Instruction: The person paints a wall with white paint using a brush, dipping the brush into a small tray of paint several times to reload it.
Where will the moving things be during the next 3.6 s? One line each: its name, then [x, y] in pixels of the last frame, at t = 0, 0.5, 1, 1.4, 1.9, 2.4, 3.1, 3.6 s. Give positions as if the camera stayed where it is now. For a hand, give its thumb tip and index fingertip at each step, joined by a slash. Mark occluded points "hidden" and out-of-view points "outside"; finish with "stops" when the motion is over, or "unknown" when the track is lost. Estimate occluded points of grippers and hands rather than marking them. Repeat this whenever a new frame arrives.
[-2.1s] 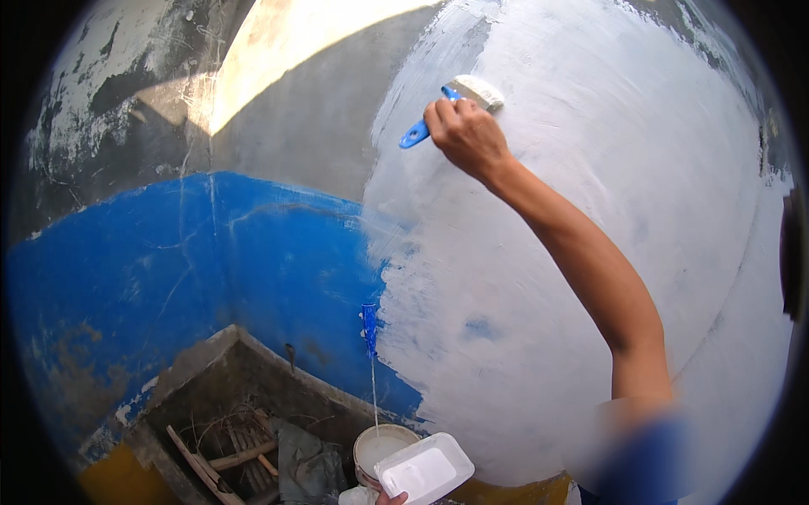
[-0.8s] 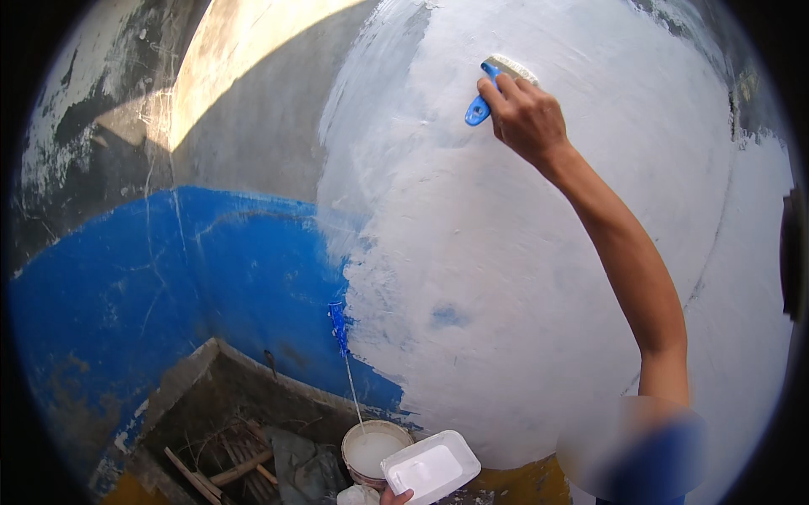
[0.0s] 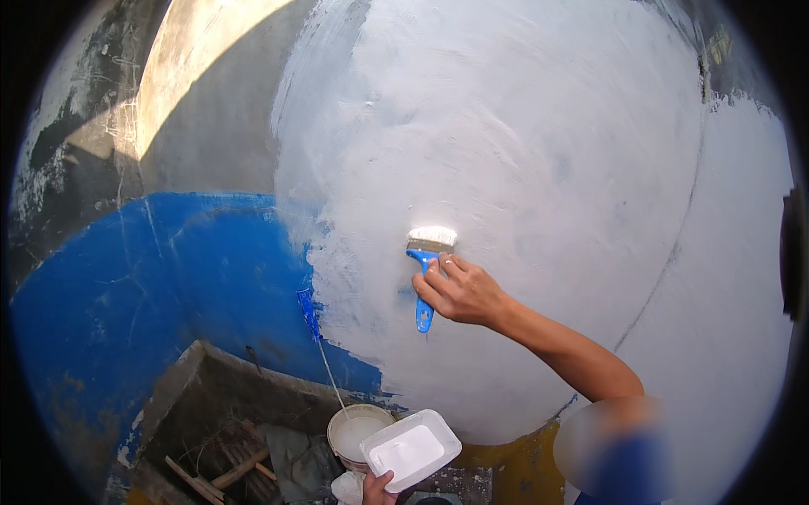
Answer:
blue-handled paintbrush: [427, 264] [508, 428] [453, 458] [491, 445] [494, 451] [498, 449] [475, 438] [486, 441]
small white plastic paint tray: [411, 451] [429, 458] [451, 462] [440, 463] [442, 463] [436, 461] [423, 455] [426, 453]
left hand: [390, 473]/[389, 458] [405, 480]/[406, 461] [431, 484]/[426, 463] [417, 481]/[417, 463] [419, 482]/[419, 464] [413, 480]/[415, 464] [403, 474]/[409, 464] [404, 474]/[409, 463]
right hand: [436, 271]/[433, 264] [525, 418]/[518, 421] [457, 453]/[459, 451] [508, 427]/[503, 434] [507, 435]/[505, 443] [517, 435]/[507, 442] [486, 432]/[483, 432] [495, 430]/[500, 430]

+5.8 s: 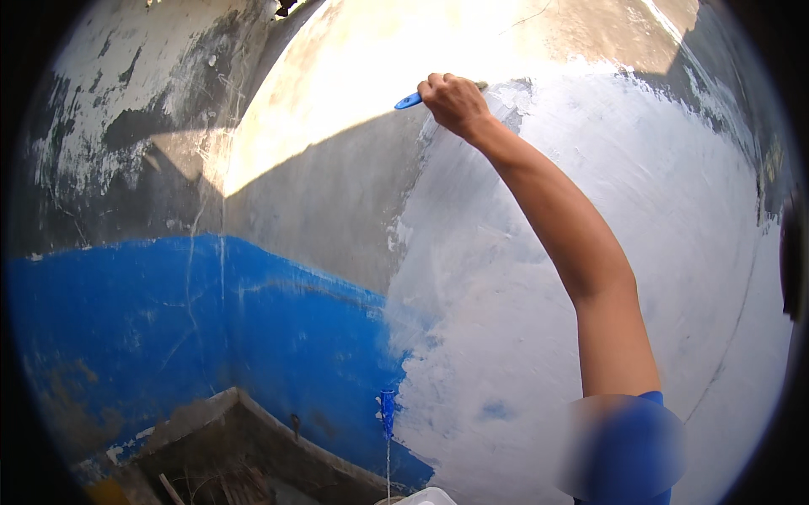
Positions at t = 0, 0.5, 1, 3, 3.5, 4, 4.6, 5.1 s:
blue-handled paintbrush: [439, 93] [471, 49] [336, 245] [349, 351] [407, 188] [406, 181] [363, 238] [327, 346]
right hand: [435, 91]/[436, 93] [458, 40]/[471, 46] [334, 248]/[341, 245] [335, 354]/[337, 347] [387, 198]/[393, 201] [394, 189]/[397, 187] [363, 250]/[369, 246] [333, 340]/[333, 337]

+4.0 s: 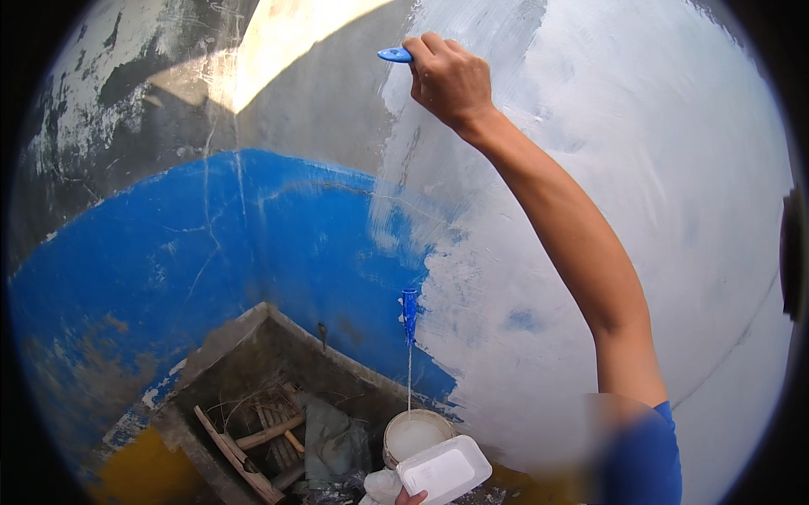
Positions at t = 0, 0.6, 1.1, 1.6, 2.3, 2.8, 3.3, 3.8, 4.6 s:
blue-handled paintbrush: [415, 58] [373, 124] [341, 245] [361, 239] [415, 345] [571, 445] [708, 481] [706, 474] [509, 443]
small white plastic paint tray: [444, 472] [445, 465] [437, 465] [439, 466] [440, 473] [471, 466] [487, 464] [516, 469] [494, 450]
left hand: [425, 490]/[423, 476] [426, 489]/[425, 476] [419, 490]/[417, 476] [420, 490]/[418, 476] [418, 491]/[416, 473] [444, 485]/[445, 467] [464, 478]/[462, 466] [491, 483]/[493, 467] [472, 472]/[469, 451]
right hand: [401, 68]/[405, 65] [374, 137]/[380, 132] [347, 238]/[347, 235] [353, 238]/[356, 234] [415, 347]/[420, 337] [592, 440]/[599, 434] unknown

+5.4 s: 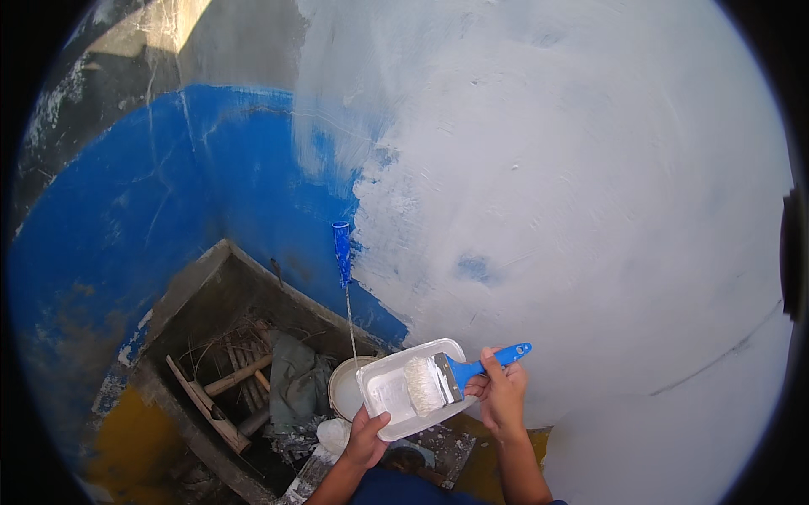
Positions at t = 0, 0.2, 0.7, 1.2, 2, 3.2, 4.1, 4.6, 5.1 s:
blue-handled paintbrush: [464, 371] [474, 352] [436, 348] [462, 329] [279, 42] outside [261, 84] outside [229, 113]
small white plastic paint tray: [416, 389] [406, 379] [386, 363] [383, 369] [365, 375] [340, 389] [346, 389] [357, 384] [347, 384]
left hand: [385, 414]/[388, 390] [374, 408]/[380, 382] [363, 393]/[369, 372] [355, 400]/[363, 382] [343, 407]/[345, 385] [324, 422]/[323, 402] [327, 421]/[328, 403] [338, 418]/[338, 401] [332, 421]/[330, 404]
right hand: [488, 351]/[483, 357] [498, 337]/[490, 342] [446, 334]/[457, 324] [464, 322]/[479, 311] [256, 67]/[265, 60] outside [247, 106]/[253, 97] outside [232, 115]/[233, 109]

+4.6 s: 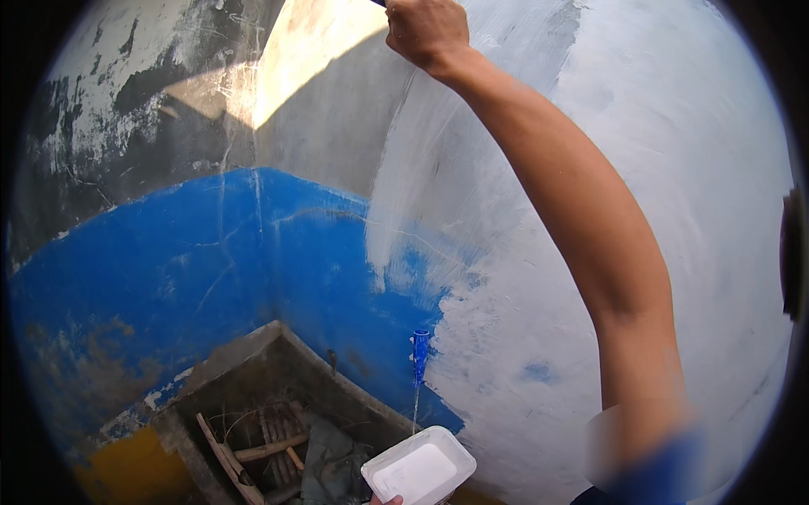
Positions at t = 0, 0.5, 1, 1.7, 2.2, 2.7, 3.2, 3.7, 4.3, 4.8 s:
blue-handled paintbrush: [383, 4] [325, 213] [377, 163] [432, 140] outside [412, 160] [377, 293] [445, 159] [512, 60] outside
small white plastic paint tray: [418, 468] [409, 468] [426, 465] [448, 467] [441, 466] [439, 471] [444, 472] [438, 475] [447, 463] hidden
left hand: [398, 498]/[397, 483] [392, 500]/[388, 485] [406, 492]/[405, 477] [426, 490]/[424, 475] [421, 493]/[415, 476] [418, 495]/[418, 480] [422, 494]/[420, 477] [417, 497]/[418, 482] [423, 495]/[422, 479] unknown
right hand: [395, 23]/[390, 18] [328, 216]/[329, 210] [361, 175]/[370, 170] [415, 153]/[426, 149] outside [408, 170]/[412, 165] [383, 283]/[382, 279] [432, 170]/[437, 163] outside outside

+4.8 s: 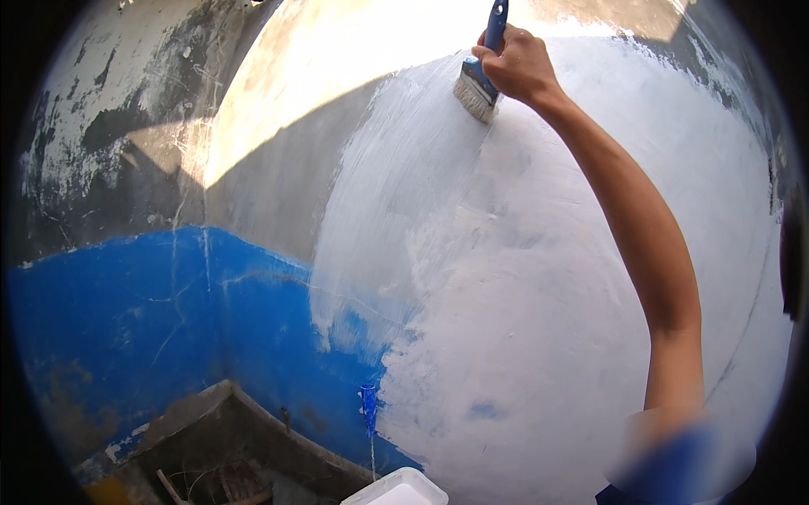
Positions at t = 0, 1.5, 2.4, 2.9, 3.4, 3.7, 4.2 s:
blue-handled paintbrush: [487, 63] [352, 33] [492, 483] outside outside [520, 504] [582, 447]
right hand: [474, 55]/[475, 53] [360, 53]/[360, 47] [495, 476]/[497, 473] outside outside [531, 493]/[528, 495] [598, 434]/[592, 435]

